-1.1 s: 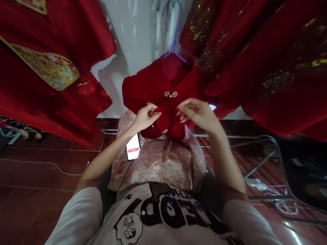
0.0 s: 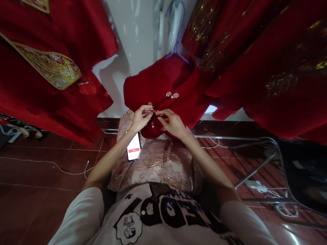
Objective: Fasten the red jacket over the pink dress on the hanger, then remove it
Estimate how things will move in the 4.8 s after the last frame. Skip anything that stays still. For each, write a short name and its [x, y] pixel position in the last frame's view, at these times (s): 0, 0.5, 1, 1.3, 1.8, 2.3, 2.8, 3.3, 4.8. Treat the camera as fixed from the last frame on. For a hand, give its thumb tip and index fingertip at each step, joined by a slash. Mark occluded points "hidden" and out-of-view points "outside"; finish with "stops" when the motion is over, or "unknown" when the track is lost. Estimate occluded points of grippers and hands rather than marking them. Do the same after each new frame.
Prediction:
left hand: [151, 114]/[152, 108] [152, 112]/[153, 108] [151, 111]/[153, 109] [149, 122]/[150, 119] [152, 130]/[154, 127] [157, 130]/[155, 126] [155, 127]/[153, 126] [154, 129]/[156, 125] [151, 108]/[153, 108]
right hand: [159, 118]/[154, 115] [156, 120]/[153, 111] [154, 123]/[152, 111] [163, 121]/[160, 121] [161, 127]/[162, 126] [159, 126]/[164, 123] [158, 125]/[159, 125] [165, 119]/[167, 118] [166, 121]/[165, 121]

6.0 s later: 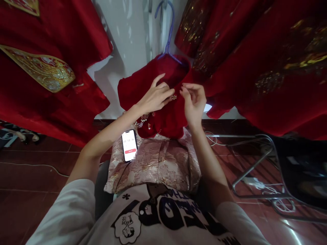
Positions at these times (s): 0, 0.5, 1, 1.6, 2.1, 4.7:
red jacket with flower clasps: [159, 99] [160, 83] [163, 80] [164, 79] [162, 91] [126, 112]
pink brocade dress: [155, 161] [155, 161] [155, 161] [155, 161] [157, 149] [157, 149]
left hand: [171, 97]/[173, 97] [154, 103]/[148, 103] unknown
right hand: [184, 90]/[182, 86] [163, 85]/[179, 83] [181, 92]/[193, 78] [187, 88]/[199, 80] [193, 90]/[203, 92] [225, 88]/[225, 85]

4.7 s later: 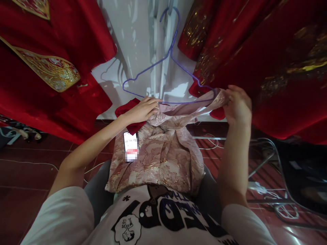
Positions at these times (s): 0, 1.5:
red jacket with flower clasps: [129, 112] [129, 121]
left hand: [157, 111]/[157, 114] [124, 90]/[125, 91]
right hand: [227, 91]/[227, 88] [206, 80]/[205, 82]

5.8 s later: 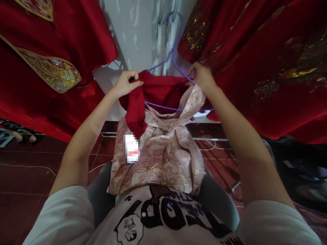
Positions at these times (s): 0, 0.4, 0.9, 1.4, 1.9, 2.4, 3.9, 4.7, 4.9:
red jacket with flower clasps: [158, 90] [163, 89] [165, 91] [163, 88] [165, 88] [164, 92] stops
left hand: [144, 82]/[140, 83] [145, 84]/[143, 86] [145, 86]/[146, 86] [145, 86]/[142, 86] [149, 92]/[143, 88] [164, 101]/[165, 96] [165, 107]/[166, 107] [163, 110]/[167, 107] [165, 109]/[168, 107]
right hand: [184, 78]/[187, 75] [214, 80]/[218, 79] [199, 95]/[204, 97] [178, 102]/[183, 99] [192, 108]/[198, 104] [162, 100]/[168, 93] [167, 105]/[172, 98] [166, 114]/[172, 94] [165, 115]/[180, 95]

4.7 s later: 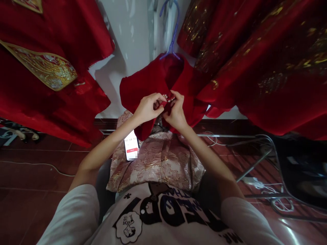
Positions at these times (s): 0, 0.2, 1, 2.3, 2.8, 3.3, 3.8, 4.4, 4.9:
left hand: [161, 107]/[166, 104] [163, 106]/[166, 103] [161, 100]/[161, 102] [147, 113]/[148, 108] [148, 110]/[148, 107] [147, 112]/[149, 108] [147, 112]/[148, 110] [147, 127]/[150, 121] [145, 130]/[147, 122]
right hand: [164, 111]/[170, 90] [164, 112]/[179, 90] [183, 110]/[186, 104] [151, 112]/[152, 101] [151, 111]/[152, 102] [151, 110]/[151, 104] [151, 108]/[150, 106] [162, 127]/[161, 127] [161, 130]/[164, 128]

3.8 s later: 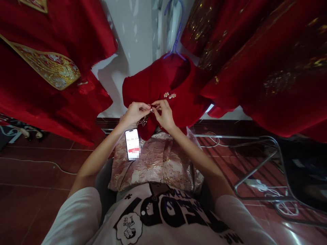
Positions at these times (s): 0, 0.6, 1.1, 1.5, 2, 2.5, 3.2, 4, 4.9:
left hand: [149, 111]/[151, 109] [149, 127]/[152, 121] [147, 130]/[149, 122] [154, 130]/[153, 125] [156, 127]/[157, 125] [156, 126]/[157, 126] [157, 127]/[155, 126] [157, 129]/[153, 125] [157, 128]/[156, 129]
right hand: [154, 108]/[152, 105] [164, 127]/[164, 127] [163, 130]/[166, 128] [163, 131]/[166, 126] [160, 125]/[162, 123] [162, 125]/[162, 123] [160, 125]/[159, 124] [167, 118]/[167, 116] [159, 129]/[159, 126]

